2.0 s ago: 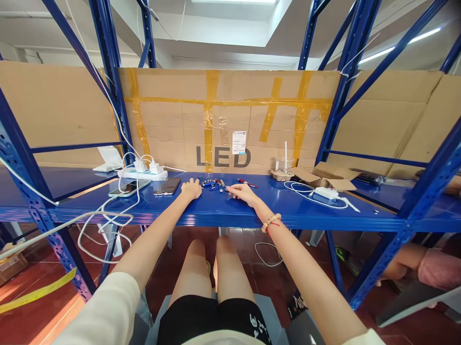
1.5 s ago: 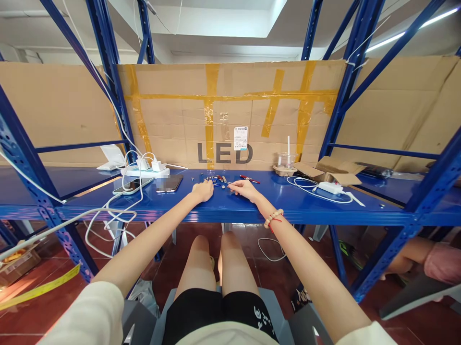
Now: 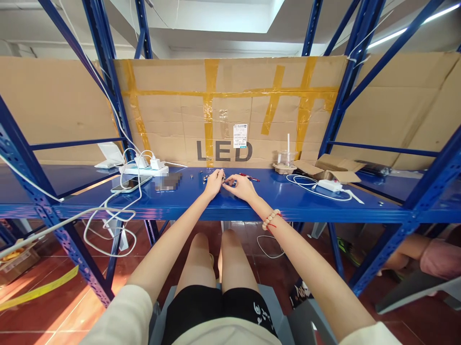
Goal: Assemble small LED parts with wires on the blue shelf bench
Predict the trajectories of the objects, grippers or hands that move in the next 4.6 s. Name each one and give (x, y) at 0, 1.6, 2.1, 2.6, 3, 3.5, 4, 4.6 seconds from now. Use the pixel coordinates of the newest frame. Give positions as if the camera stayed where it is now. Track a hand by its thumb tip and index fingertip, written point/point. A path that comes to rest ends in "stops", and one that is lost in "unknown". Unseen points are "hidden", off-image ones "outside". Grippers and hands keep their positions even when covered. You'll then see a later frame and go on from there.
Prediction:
right hand: (223, 185)/(225, 182) (226, 179)/(225, 178) stops

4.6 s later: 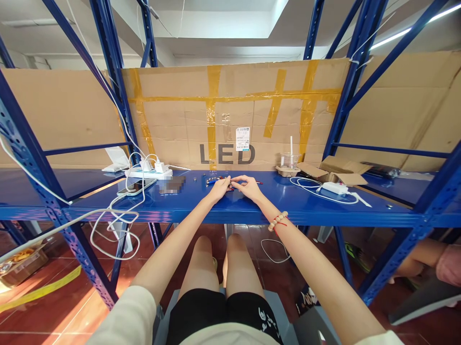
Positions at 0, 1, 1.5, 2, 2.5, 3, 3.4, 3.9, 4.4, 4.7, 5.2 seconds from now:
left hand: (233, 174)/(231, 187) (232, 184)/(237, 183) (234, 183)/(239, 182) (234, 182)/(236, 181) (235, 183)/(235, 182) (235, 187)/(239, 182) (236, 186)/(239, 186) (229, 178)/(232, 180) (227, 174)/(226, 182) (225, 176)/(226, 183) unknown
right hand: (231, 183)/(230, 181) (233, 181)/(232, 180) (234, 178)/(233, 181) (234, 179)/(233, 179) (233, 182)/(234, 181) (234, 185)/(234, 186) (232, 184)/(234, 187) (233, 180)/(233, 186) (229, 189)/(230, 187) (228, 192)/(229, 190) (233, 186)/(232, 185)

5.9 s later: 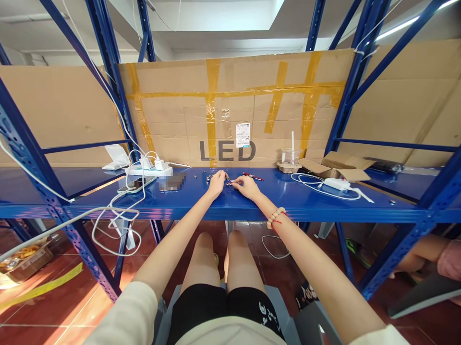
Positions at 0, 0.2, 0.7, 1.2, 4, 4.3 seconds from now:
red test clip: (246, 173) (246, 173) (246, 173) (246, 173) (235, 177) (235, 177)
right hand: (232, 183)/(233, 185) (234, 180)/(233, 182) (231, 183)/(228, 181) (231, 186)/(232, 190) (233, 178)/(229, 175) (233, 179)/(230, 174)

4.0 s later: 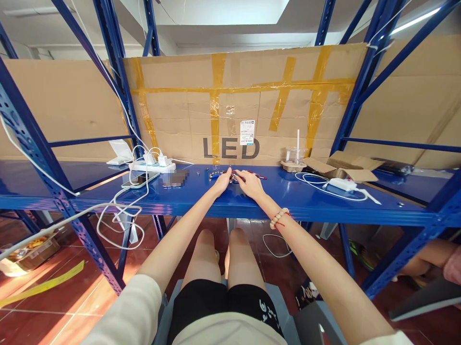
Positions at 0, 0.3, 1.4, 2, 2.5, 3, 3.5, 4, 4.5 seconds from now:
red test clip: (238, 174) (239, 174) (239, 174) (241, 174) (241, 172) (245, 172) (248, 175) stops
left hand: (232, 166)/(234, 179) (232, 167)/(235, 178) (235, 169)/(237, 181) (238, 171)/(240, 178) (239, 172)/(241, 177) unknown
right hand: (236, 176)/(233, 172) (237, 176)/(233, 172) (238, 173)/(233, 175) (240, 172)/(234, 172) (240, 172)/(235, 171) (247, 170)/(242, 171) (250, 177)/(246, 174) (238, 182)/(237, 183) (237, 182)/(239, 184)

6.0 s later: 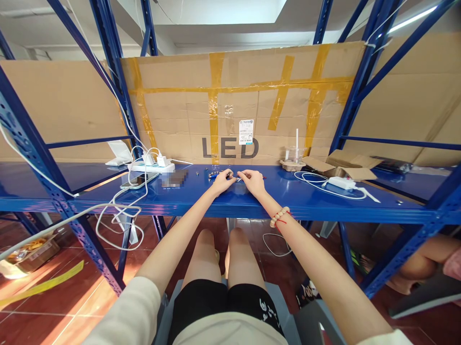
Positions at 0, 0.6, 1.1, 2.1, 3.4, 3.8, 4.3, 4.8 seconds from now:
left hand: (236, 179)/(230, 178) (231, 175)/(227, 174) (233, 173)/(228, 174) (231, 174)/(229, 176) (233, 170)/(232, 176) (232, 172)/(231, 177) (230, 163)/(230, 177) (231, 163)/(232, 180)
right hand: (239, 171)/(238, 176) (235, 179)/(233, 176) (235, 176)/(234, 173) (233, 182)/(233, 186) (238, 176)/(237, 182) (238, 174)/(236, 176) (238, 173)/(235, 173) (235, 173)/(232, 173)

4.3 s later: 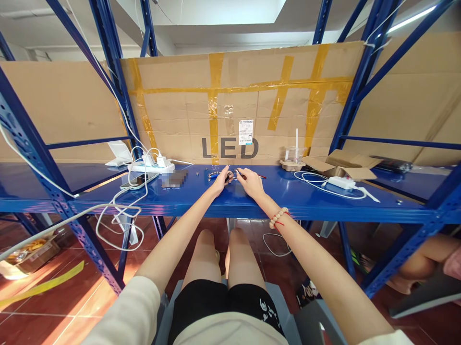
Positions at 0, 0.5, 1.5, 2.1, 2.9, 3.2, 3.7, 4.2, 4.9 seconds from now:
left hand: (230, 163)/(230, 177) (231, 163)/(232, 180) (229, 164)/(229, 178) (233, 170)/(236, 179) (233, 173)/(234, 174) (231, 174)/(235, 173) (234, 175)/(236, 175) (231, 174)/(235, 176) (235, 177)/(240, 176)

